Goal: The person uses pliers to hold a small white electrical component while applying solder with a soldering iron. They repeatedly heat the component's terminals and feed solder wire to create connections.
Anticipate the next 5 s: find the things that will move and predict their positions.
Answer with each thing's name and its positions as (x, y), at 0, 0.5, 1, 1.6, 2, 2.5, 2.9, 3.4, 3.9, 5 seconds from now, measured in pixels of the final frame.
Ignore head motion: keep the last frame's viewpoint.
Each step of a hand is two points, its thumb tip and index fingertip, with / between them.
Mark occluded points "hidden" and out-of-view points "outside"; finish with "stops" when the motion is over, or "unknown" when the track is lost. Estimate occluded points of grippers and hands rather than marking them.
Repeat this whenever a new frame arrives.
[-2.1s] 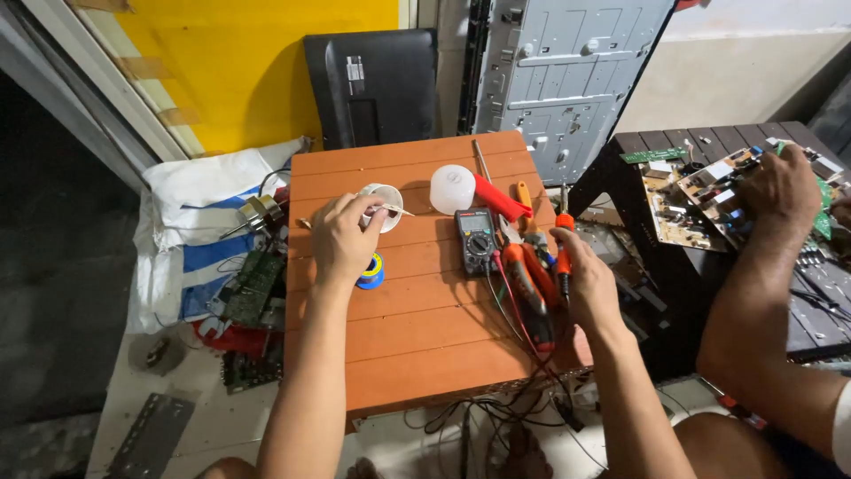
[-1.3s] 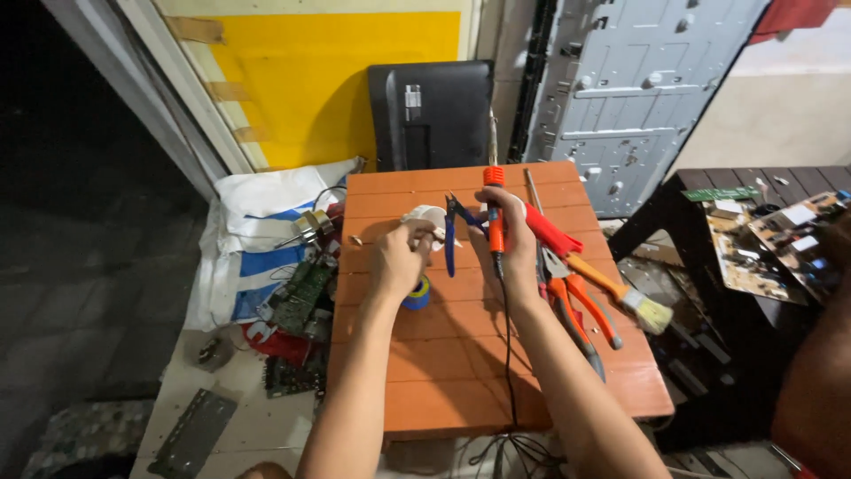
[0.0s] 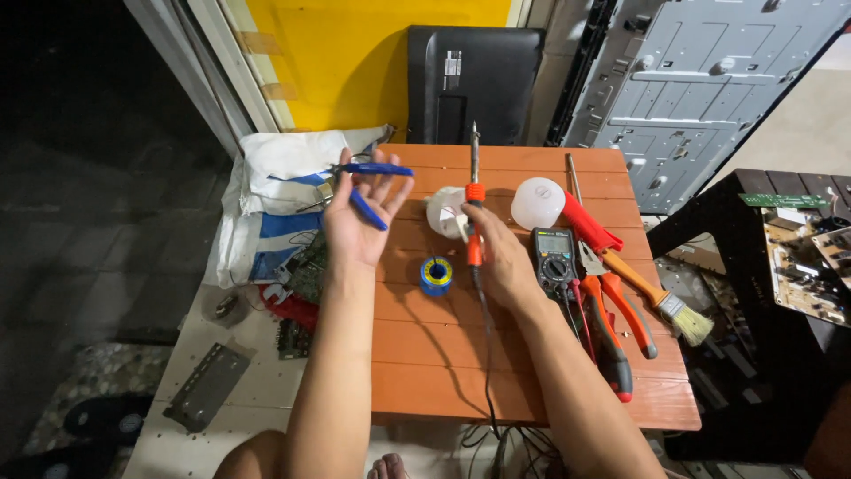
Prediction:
orange soldering iron: (475, 200) (479, 197) (492, 194) (510, 193) (512, 192) (525, 188) (519, 185) (469, 204) (462, 211) (500, 201)
blue-handled cutting pliers: (368, 185) (418, 214) (429, 221) (430, 219) (430, 246) (447, 259) (443, 262) (438, 274) (445, 274) (440, 228)
white bulb housing with wired circuit board: (449, 214) (453, 209) (458, 210) (465, 209) (465, 212) (481, 213) (488, 207) (439, 237) (439, 241) (459, 206)
left hand: (346, 170)/(350, 148) (424, 225)/(409, 189) (443, 223)/(435, 202) (422, 202)/(424, 216) (448, 223)/(448, 234) (455, 232)/(465, 231) (441, 255)/(457, 241) (442, 278)/(450, 271) (446, 271)/(446, 269) (444, 213)/(444, 227)
right hand: (475, 251)/(462, 203) (464, 248)/(467, 199) (478, 239)/(482, 195) (486, 229)/(510, 189) (493, 228)/(514, 191) (511, 213)/(517, 188) (504, 204)/(509, 187) (465, 228)/(463, 213) (455, 254)/(458, 220) (477, 231)/(486, 210)

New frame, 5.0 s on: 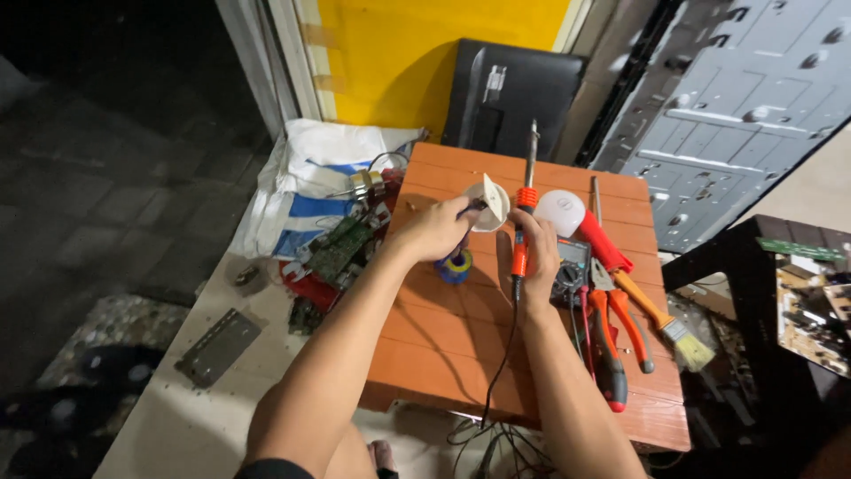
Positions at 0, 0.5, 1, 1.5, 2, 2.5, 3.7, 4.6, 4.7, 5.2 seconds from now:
orange soldering iron: (527, 204) (546, 205) (486, 235) (481, 240) (481, 240) (479, 241) stops
blue-handled cutting pliers: (465, 224) (443, 228) (411, 244) (408, 244) (407, 243) (408, 242) (404, 234) stops
white bulb housing with wired circuit board: (487, 205) (478, 193) (445, 197) (443, 198) stops
left hand: (471, 209)/(469, 223) (454, 202)/(458, 212) (418, 220)/(422, 236) (413, 216)/(420, 239) (410, 213)/(419, 239) (410, 213)/(420, 240) (409, 216)/(415, 242) (406, 214)/(413, 245) stops
right hand: (501, 229)/(512, 210) (541, 232)/(537, 214) (503, 238)/(490, 229) (499, 242)/(483, 233) (497, 241)/(483, 235) (495, 243)/(481, 236) stops

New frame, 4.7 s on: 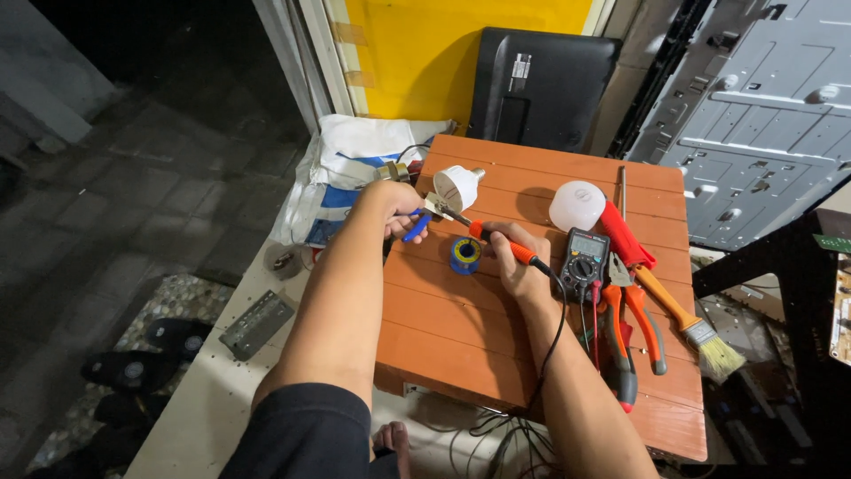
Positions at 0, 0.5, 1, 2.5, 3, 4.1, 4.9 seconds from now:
orange soldering iron: (483, 233) (481, 234) (480, 233) (482, 233) (482, 233) (533, 202) (513, 193)
blue-handled cutting pliers: (418, 222) (417, 223) (418, 221) (417, 221) (414, 226) hidden (417, 199)
left hand: (423, 202)/(427, 235) (418, 200)/(426, 235) (421, 201)/(425, 235) (420, 201)/(424, 235) (419, 207)/(421, 231) (418, 206)/(408, 214) (412, 179)/(429, 180)
right hand: (495, 235)/(481, 226) (495, 235)/(482, 227) (492, 236)/(480, 227) (497, 235)/(483, 228) (494, 236)/(480, 227) (534, 217)/(534, 199) (488, 234)/(505, 197)

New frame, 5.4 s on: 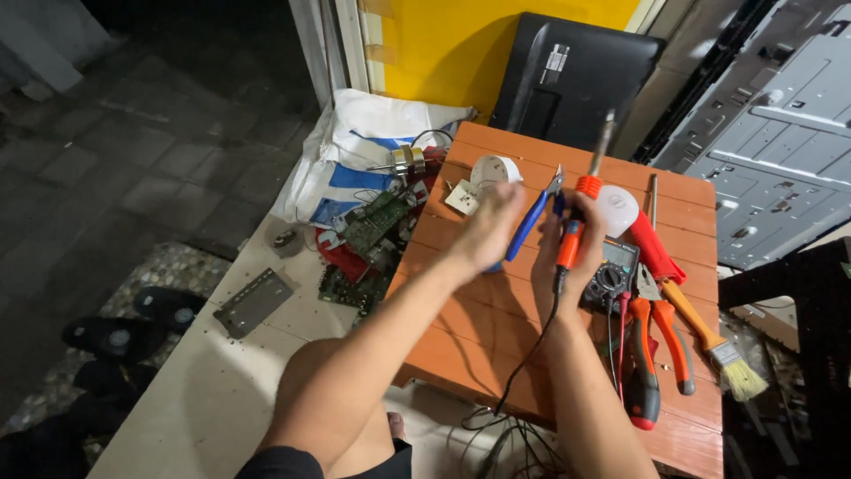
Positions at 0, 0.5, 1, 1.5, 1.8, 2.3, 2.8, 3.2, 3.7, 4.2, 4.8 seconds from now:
orange soldering iron: (586, 193) (581, 198) (585, 191) (582, 192) (584, 190) (581, 191) (576, 191) (562, 203) (552, 216) (567, 207) (576, 214)
blue-handled cutting pliers: (543, 210) (539, 227) stops
white bulb housing with wired circuit board: (488, 180) (488, 180) (489, 180) (500, 177) (497, 179) (487, 179) (480, 149) (486, 178) (483, 176) (489, 169) (493, 157)
left hand: (538, 181)/(535, 178) (438, 201)/(468, 180) (459, 220)/(465, 200) (476, 215)/(469, 201) (468, 179)/(467, 184) (457, 163)/(457, 173) (463, 155)/(460, 152) (465, 194)/(462, 179) (462, 186)/(460, 178) (476, 188)/(473, 180) (486, 177)/(485, 174)
right hand: (557, 213)/(580, 196) (561, 228)/(569, 201) (550, 215)/(572, 191) (546, 213)/(571, 192) (553, 211)/(571, 193) (554, 213)/(571, 197) (548, 218)/(565, 197) (592, 219)/(580, 193) (579, 218)/(565, 212) (596, 214)/(585, 202) (606, 222)/(596, 211)

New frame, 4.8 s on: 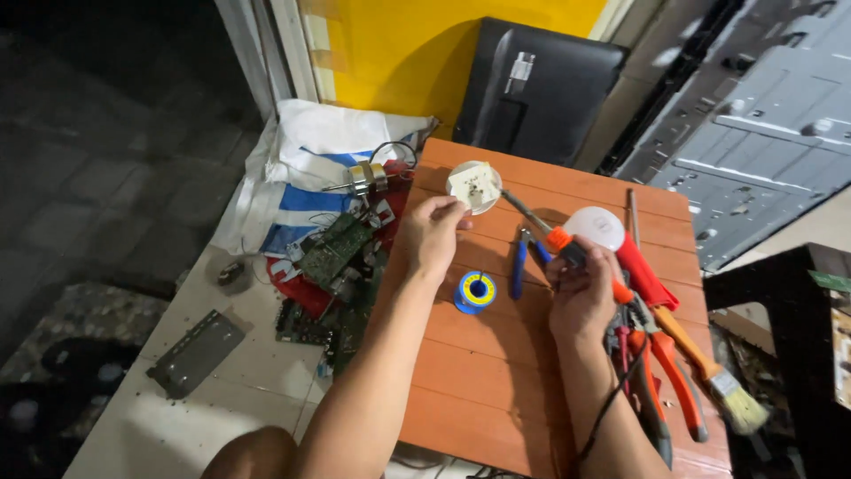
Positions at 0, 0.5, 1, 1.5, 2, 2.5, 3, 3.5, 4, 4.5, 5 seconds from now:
orange soldering iron: (562, 242) (559, 249) (551, 248) (548, 247) (548, 247) (547, 246) (543, 247) (539, 246) stops
right hand: (597, 252)/(583, 238) (593, 258)/(579, 246) (585, 256)/(569, 241) (580, 256)/(563, 241) (579, 255)/(564, 241) (580, 256)/(565, 240) (575, 255)/(562, 240) (559, 258)/(554, 241) stops

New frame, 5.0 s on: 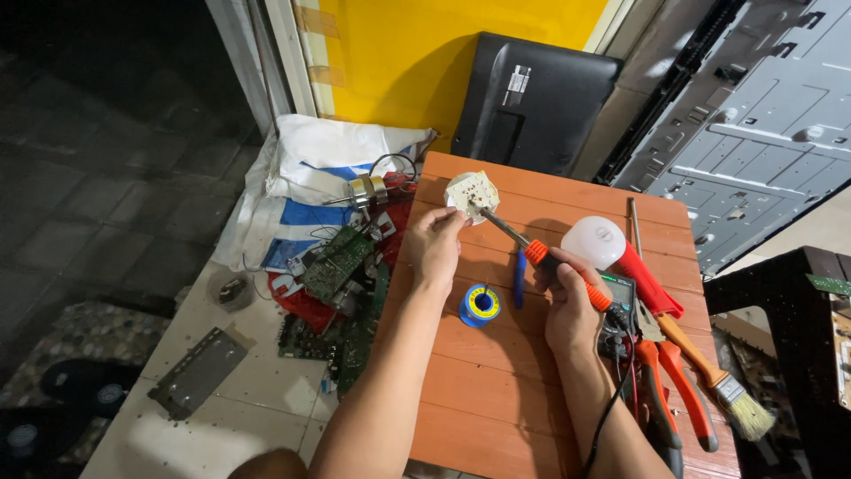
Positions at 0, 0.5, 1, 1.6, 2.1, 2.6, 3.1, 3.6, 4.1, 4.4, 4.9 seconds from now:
left hand: (464, 214)/(460, 210) (463, 213)/(461, 209) (464, 214)/(460, 210) (457, 212)/(453, 205) (449, 207)/(449, 205) stops

